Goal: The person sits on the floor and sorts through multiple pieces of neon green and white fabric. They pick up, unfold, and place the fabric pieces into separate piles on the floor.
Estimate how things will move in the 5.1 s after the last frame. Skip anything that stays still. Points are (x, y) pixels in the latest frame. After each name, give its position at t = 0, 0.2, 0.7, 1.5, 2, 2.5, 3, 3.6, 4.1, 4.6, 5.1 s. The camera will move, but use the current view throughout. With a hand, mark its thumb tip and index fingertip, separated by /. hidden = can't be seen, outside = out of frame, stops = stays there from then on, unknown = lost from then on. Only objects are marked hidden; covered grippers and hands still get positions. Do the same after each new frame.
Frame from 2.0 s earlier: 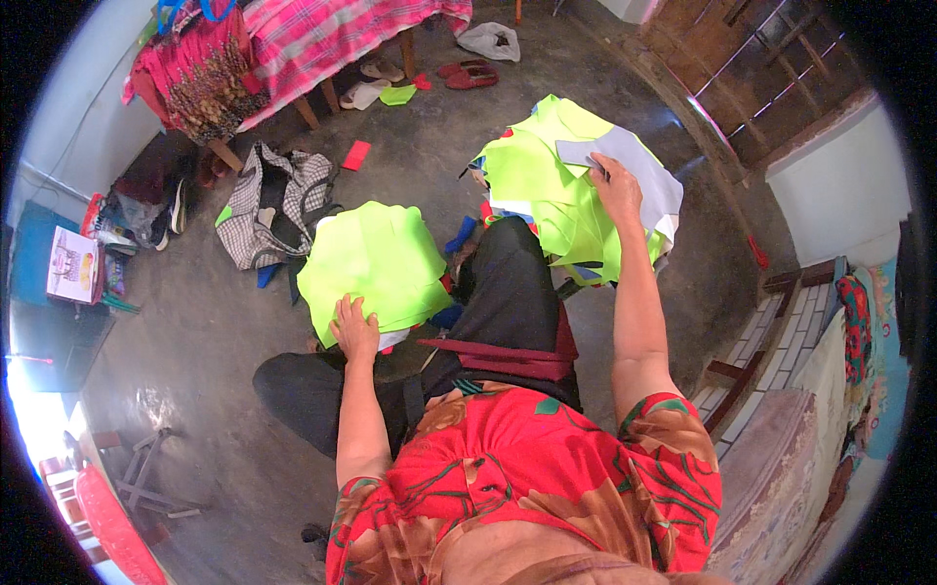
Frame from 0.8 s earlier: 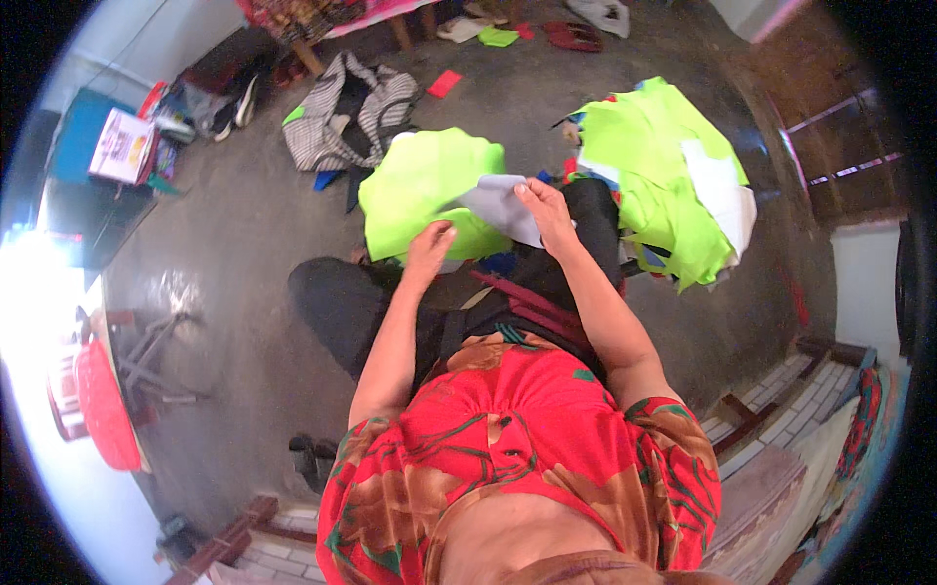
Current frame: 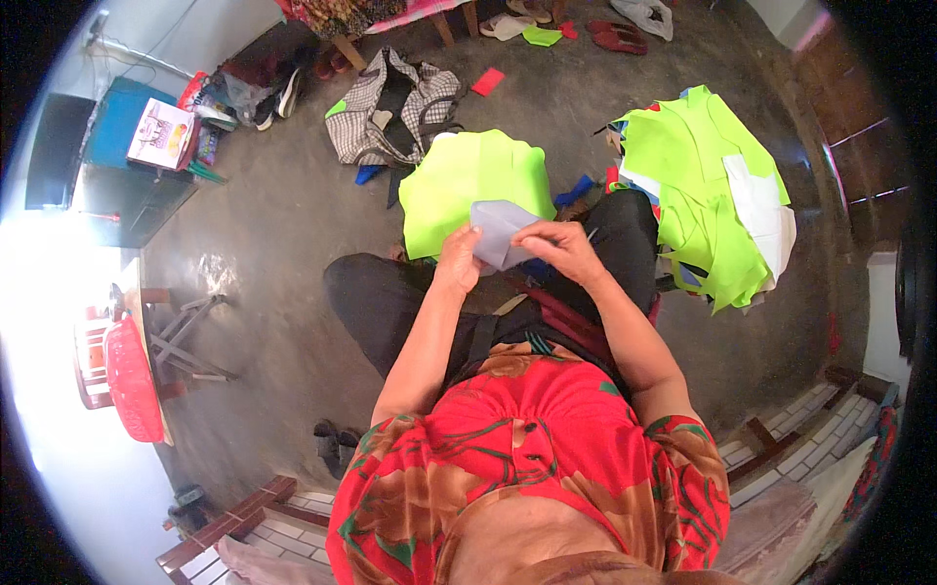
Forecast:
gray fabric piece: (502, 233) (492, 181) (507, 144) (506, 167) (502, 171) (497, 184) stops
neon green fabric piece: hidden hidden hidden hidden hidden hidden hidden hidden (752, 160) (716, 136) (504, 225)
left hand: (481, 227)/(491, 219) (469, 163)/(475, 148) (480, 171)/(462, 152) (495, 209)/(486, 199) (477, 214)/(477, 206) (477, 243)/(475, 236) (481, 250)/(478, 234) (486, 261)/(486, 237) (485, 262)/(485, 239) (487, 260)/(486, 238) (490, 245)/(479, 222)
right hand: (526, 242)/(519, 242) (576, 198)/(565, 209) (569, 192)/(559, 205) (560, 189)/(552, 202) (561, 189)/(554, 202) (555, 191)/(548, 204) (538, 201)/(534, 210) (713, 164)/(711, 163) (744, 165)/(750, 163) (750, 124)/(748, 125) (538, 198)/(530, 206)

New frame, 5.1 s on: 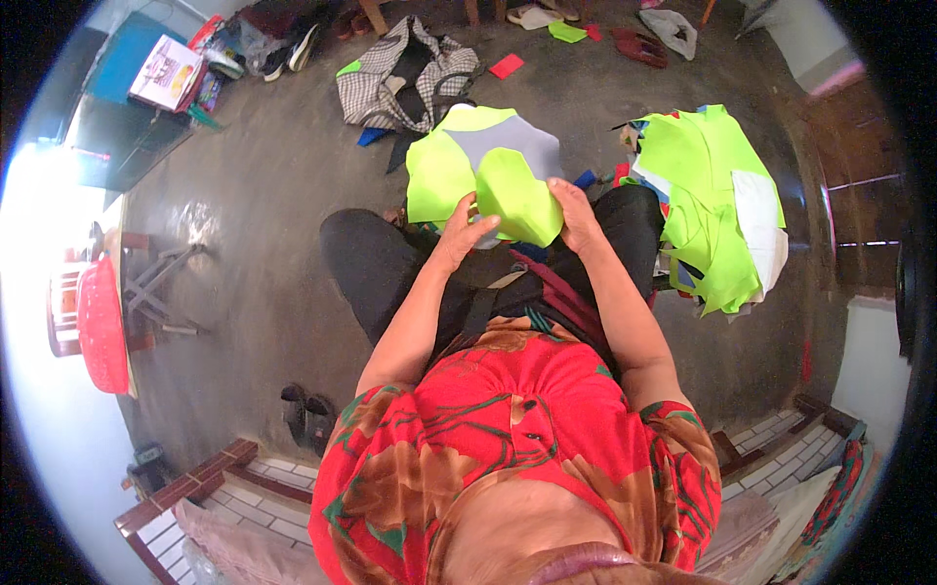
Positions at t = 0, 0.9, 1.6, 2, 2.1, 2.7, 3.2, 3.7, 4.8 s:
neon green fabric piece: (517, 197) (475, 199) (479, 204) (513, 197) stops
white fabric piece: (757, 215) (757, 215) (757, 215) (757, 215) (757, 215) (758, 210) (765, 215) (619, 180) (521, 144)
left hand: (496, 217)/(485, 195) (456, 204)/(446, 185) (435, 212)/(419, 192) (465, 225)/(462, 205) (465, 226)/(462, 206) (466, 225)/(462, 205) (466, 225)/(462, 205) (476, 220)/(467, 203) (517, 134)/(514, 114)
right hand: (551, 178)/(542, 185) (535, 184)/(529, 191) (532, 192)/(529, 191) (537, 188)/(536, 187) (569, 184)/(570, 180) (731, 226)/(747, 216) (752, 226)/(755, 224) (682, 177)/(670, 166) (604, 181)/(592, 177)

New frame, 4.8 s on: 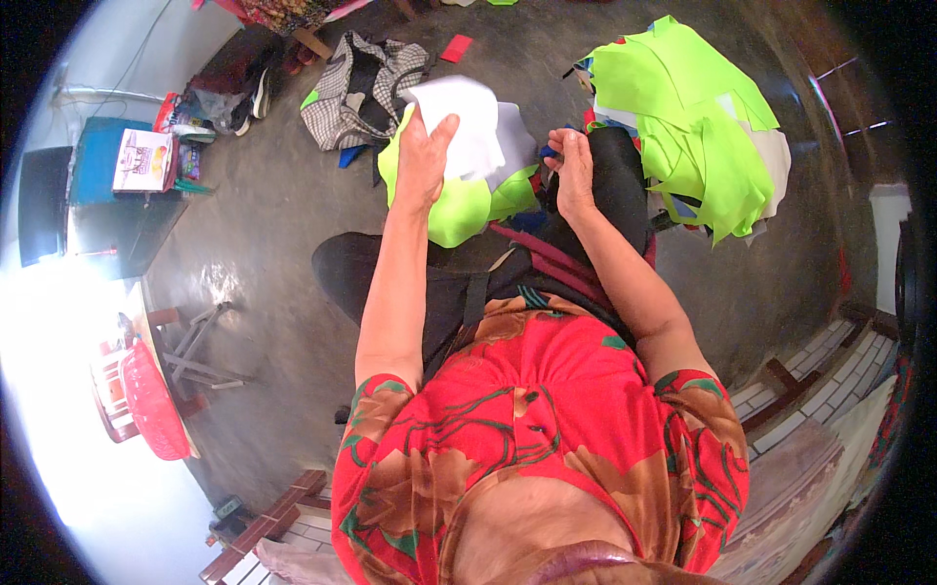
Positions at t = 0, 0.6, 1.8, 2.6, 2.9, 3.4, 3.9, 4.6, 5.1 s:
white fabric piece: (460, 127) (491, 185) (484, 190) (475, 193) (482, 186) (478, 186) (472, 186) (473, 194) (471, 194)
left hand: (455, 118)/(450, 98) (467, 201)/(453, 180) (453, 214)/(431, 188) (436, 217)/(413, 196) (471, 210)/(451, 178) (481, 231)/(458, 187) (476, 226)/(455, 189) (439, 464)/(311, 522) (316, 545)/(318, 578)
right hand: (571, 134)/(558, 133) (572, 129)/(559, 130) (545, 141)/(544, 134) (538, 146)/(536, 142) (544, 139)/(541, 138) (516, 170)/(512, 167) (504, 183)/(506, 179) (506, 213)/(506, 200) (504, 218)/(505, 206)

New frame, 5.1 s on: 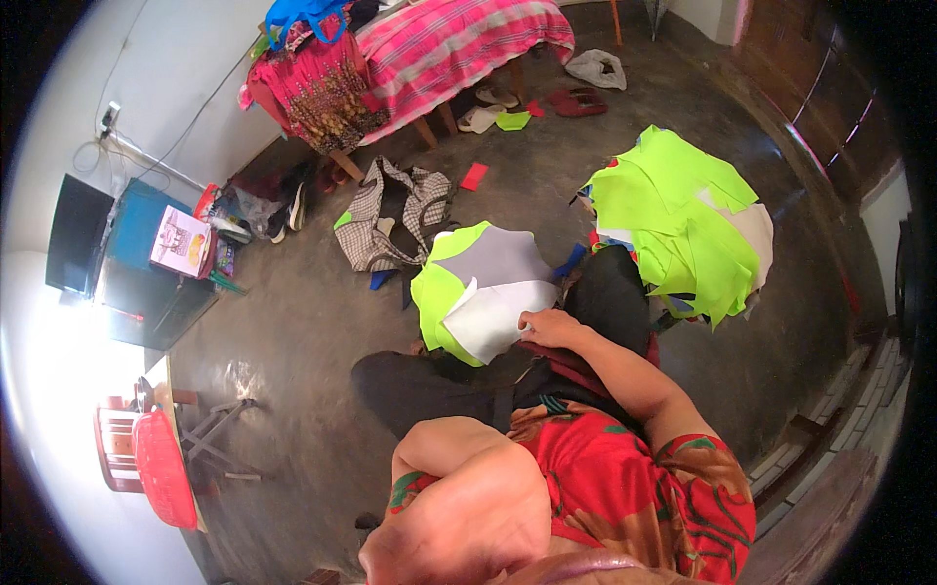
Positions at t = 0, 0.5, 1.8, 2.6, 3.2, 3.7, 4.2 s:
neon green fabric piece: hidden hidden (687, 240) (665, 218) (624, 188) (512, 338) (476, 332)
left hand: (382, 572)/outside (402, 547)/(378, 561) (485, 349)/(484, 332) (493, 345)/(492, 334) (496, 339)/(491, 326) (517, 353)/(503, 327) (468, 318)/(465, 309)
right hand: (524, 337)/(524, 326) (523, 338)/(524, 328) (547, 293)/(544, 280) (674, 191)/(678, 188) (651, 161)/(647, 161) (513, 324)/(516, 323) (541, 274)/(535, 277)

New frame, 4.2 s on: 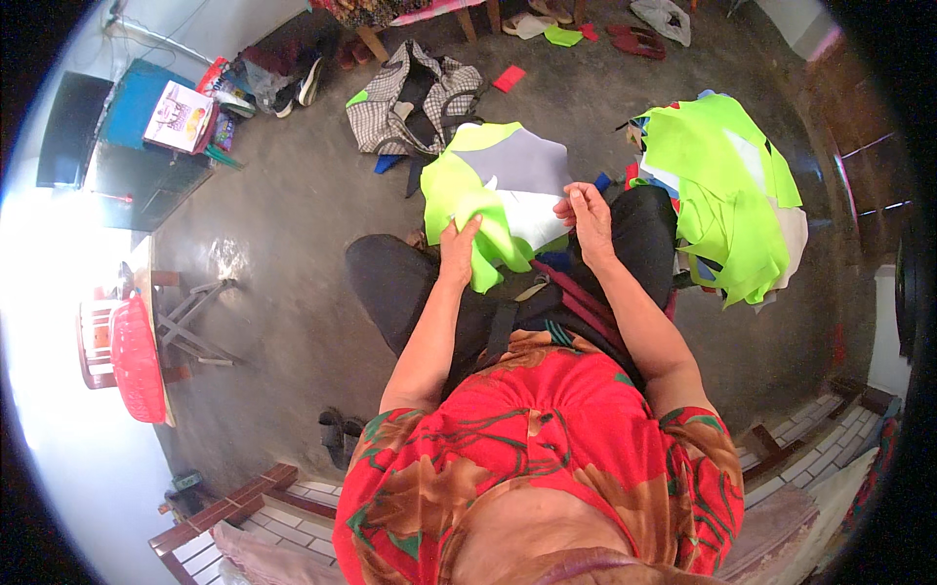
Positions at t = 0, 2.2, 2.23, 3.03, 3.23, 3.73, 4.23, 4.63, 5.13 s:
neon green fabric piece: (488, 235) (462, 183) (464, 182) stops
neon green fabric piece: (780, 178) (780, 178) (780, 178) (780, 178) (780, 178) (783, 183) (561, 189) (527, 249) (535, 216)
left hand: (482, 218)/(480, 208) (431, 204)/(418, 177) (433, 204)/(421, 176) (489, 239)/(484, 209) (490, 240)/(484, 208) (491, 239)/(484, 208) (511, 239)/(531, 242) (503, 232)/(520, 241) (507, 226)/(536, 238)
right hand: (574, 192)/(565, 193) (557, 202)/(552, 205) (558, 203)/(552, 205) (662, 177)/(665, 167) (775, 190)/(789, 182) (783, 195)/(785, 198) (569, 195)/(572, 191) (533, 237)/(533, 236) (558, 199)/(548, 201)

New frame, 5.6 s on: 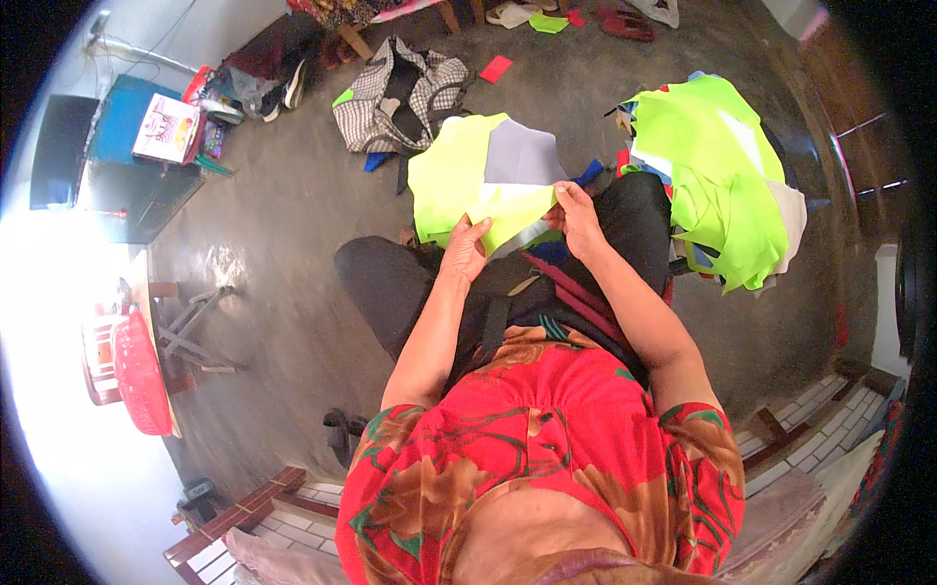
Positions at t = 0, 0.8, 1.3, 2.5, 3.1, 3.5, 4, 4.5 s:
neon green fabric piece: (514, 216) (519, 146) (519, 159) stops
neon green fabric piece: (736, 222) (736, 222) (736, 222) (736, 222) (740, 216) (742, 211) (757, 228) (601, 214)
left hand: (491, 219)/(488, 202) (503, 162)/(485, 136) (495, 236)/(492, 218) (495, 252)/(493, 240) (496, 253)/(495, 241) (499, 251)/(499, 241) (500, 251)/(500, 239) (520, 246)/(527, 237)
right hand: (558, 186)/(551, 191) (571, 178)/(564, 178) (549, 191)/(544, 187) (715, 234)/(751, 225) (733, 236)/(745, 224) (753, 240)/(755, 231) (808, 259)/(808, 238) (616, 188)/(589, 179)

